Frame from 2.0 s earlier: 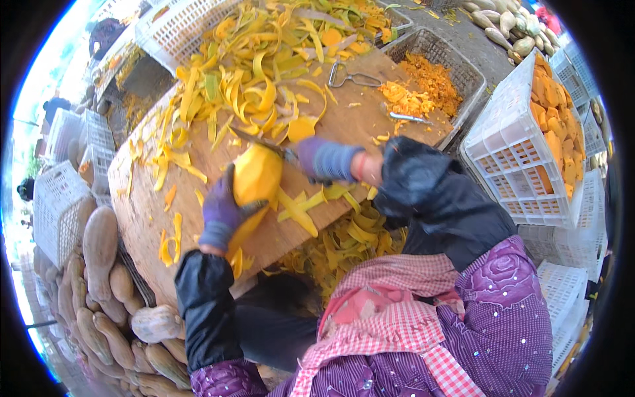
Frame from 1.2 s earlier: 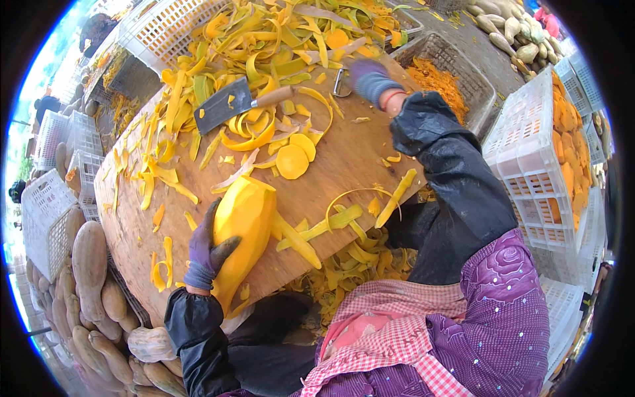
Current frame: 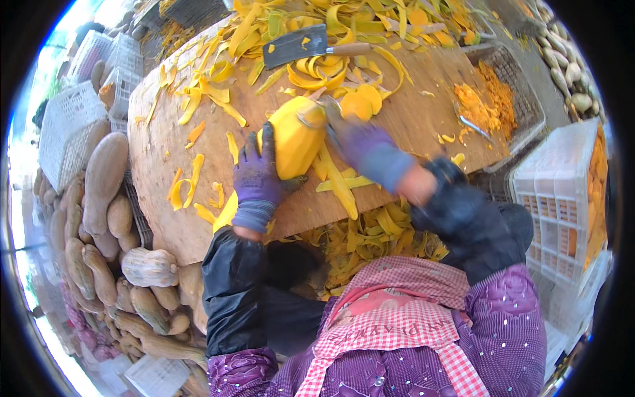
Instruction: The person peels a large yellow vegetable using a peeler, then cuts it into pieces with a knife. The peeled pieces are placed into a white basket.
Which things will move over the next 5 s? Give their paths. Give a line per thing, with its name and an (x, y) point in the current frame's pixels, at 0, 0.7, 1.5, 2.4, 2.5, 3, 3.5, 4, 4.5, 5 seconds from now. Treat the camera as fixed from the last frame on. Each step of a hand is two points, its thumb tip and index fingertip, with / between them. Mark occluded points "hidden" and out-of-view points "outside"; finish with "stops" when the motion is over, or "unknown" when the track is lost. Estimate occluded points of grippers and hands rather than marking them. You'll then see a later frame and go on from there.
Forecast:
large peeled yellow squash: (280, 154) (279, 154) (285, 157) (277, 162) (276, 160) (290, 158) (294, 147) (282, 156) (278, 161) (276, 156)
metal loop peeler: (314, 113) (344, 118) (296, 91) (315, 103) (305, 100) (298, 146) (271, 220) (274, 152) (288, 154) (281, 127)
left hand: (301, 174)/(266, 122) (299, 175)/(262, 125) (302, 180)/(269, 130) (280, 201)/(239, 156) (264, 219)/(231, 185) (272, 209)/(251, 183) (291, 209)/(254, 186) (296, 218)/(256, 189) (301, 218)/(260, 193) (304, 213)/(256, 188)
right hand: (318, 126)/(322, 110) (358, 127)/(354, 120) (305, 100)/(309, 70) (335, 122)/(339, 103) (320, 117)/(326, 98) (313, 169)/(316, 138) (295, 201)/(284, 177) (294, 165)/(293, 137) (310, 173)/(307, 145) (298, 139)/(299, 118)

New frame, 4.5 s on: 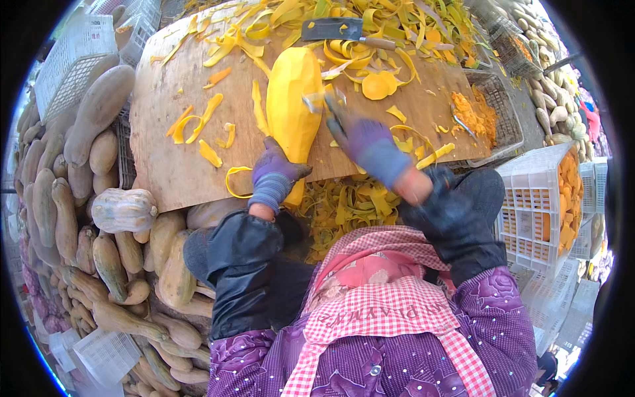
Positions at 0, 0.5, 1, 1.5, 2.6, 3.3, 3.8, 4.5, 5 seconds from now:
large peeled yellow squash: (295, 117) (295, 112) (282, 126) (296, 152) (293, 150) (303, 144) (312, 126) (318, 104) (321, 112)
cleaver with wooden handle: (342, 32) (342, 32) (342, 32) (342, 32) (342, 32) (342, 32) (342, 32) (346, 25) (359, 52)
metal loop peeler: (320, 101) (322, 76) (343, 103) (301, 142) (339, 104) (311, 127) (423, 82) stops
left hand: (307, 173)/(268, 145) (311, 168)/(266, 139) (310, 164)/(299, 151) (329, 197)/(335, 180) (280, 178)/(327, 160) (285, 165)/(317, 146) (374, 182)/(366, 176) (325, 130)/(305, 80) (321, 135)/(314, 91)
right hand: (332, 125)/(332, 103) (329, 93)/(331, 79) (353, 122)/(346, 107) (307, 140)/(293, 128) (368, 115)/(358, 96) (341, 151)/(328, 128) (428, 94)/(430, 85) (374, 43)/(370, 31) (384, 95)/(381, 95)

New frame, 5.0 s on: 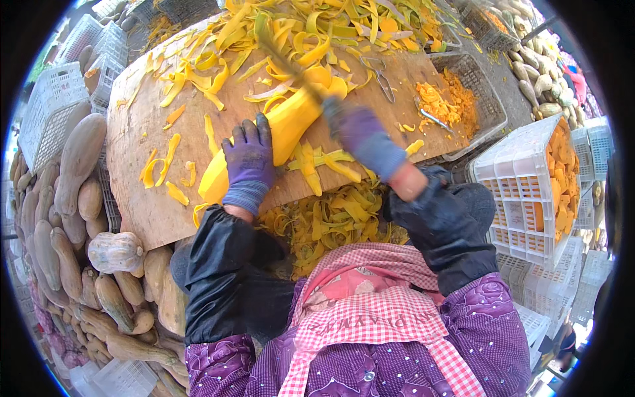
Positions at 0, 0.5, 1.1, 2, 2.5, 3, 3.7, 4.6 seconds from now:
large peeled yellow squash: (270, 137) (260, 147) (262, 157) (243, 156) (243, 156) (243, 156) (243, 156) (284, 126)
cleaver with wooden handle: (293, 67) (288, 92) (312, 53) (362, 61) stops
round yellow squash chunk: hidden hidden (314, 109) (312, 103) (344, 80) (349, 124) hidden hidden
round yellow squash chunk: hidden hidden hidden (308, 129) (316, 118) (317, 91) hidden hidden
left hand: (277, 158)/(259, 117) (265, 176)/(232, 130) (278, 183)/(243, 139) (308, 154)/(284, 112) (317, 137)/(302, 97) (314, 84)/(314, 86) (179, 145)/(169, 139) (295, 123)/(259, 86)
right hand: (325, 110)/(327, 107) (311, 111)/(312, 120) (323, 110)/(324, 113) (313, 109)/(308, 84) (351, 74)/(339, 69) (355, 108)/(341, 106) (294, 102)/(295, 92) (330, 95)/(332, 95)

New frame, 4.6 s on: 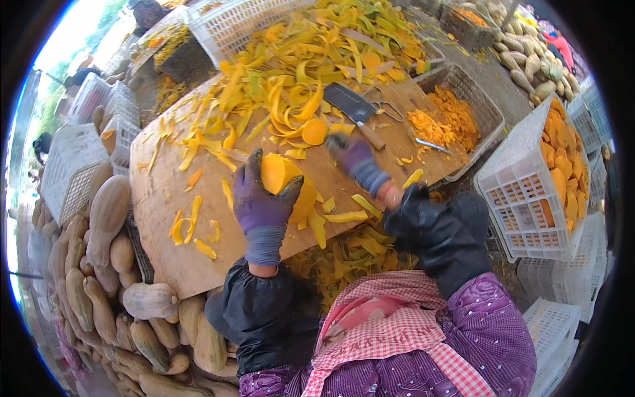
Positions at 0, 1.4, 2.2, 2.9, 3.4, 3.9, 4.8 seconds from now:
large peeled yellow squash: (288, 187) (272, 198) (300, 178) (293, 190) (270, 235) (269, 240) (293, 200)
cleaver with wooden handle: (352, 108) (292, 169) (328, 191) (319, 206) (298, 177) (302, 168) (302, 168)
squash half with exposed seeds: hidden hidden hidden (339, 144) (352, 133) stops
left hand: (297, 181)/(261, 154) (238, 130)/(215, 113) (288, 143)/(295, 132) (307, 202)/(268, 175) (288, 220)/(256, 191) (254, 254)/(239, 256) (265, 218)/(281, 182)
right hand: (329, 145)/(331, 143) (342, 203)/(341, 188) (345, 210)/(348, 197) (324, 214)/(331, 206) (321, 184)/(326, 177) (290, 238)/(294, 253) (324, 242)/(320, 202)

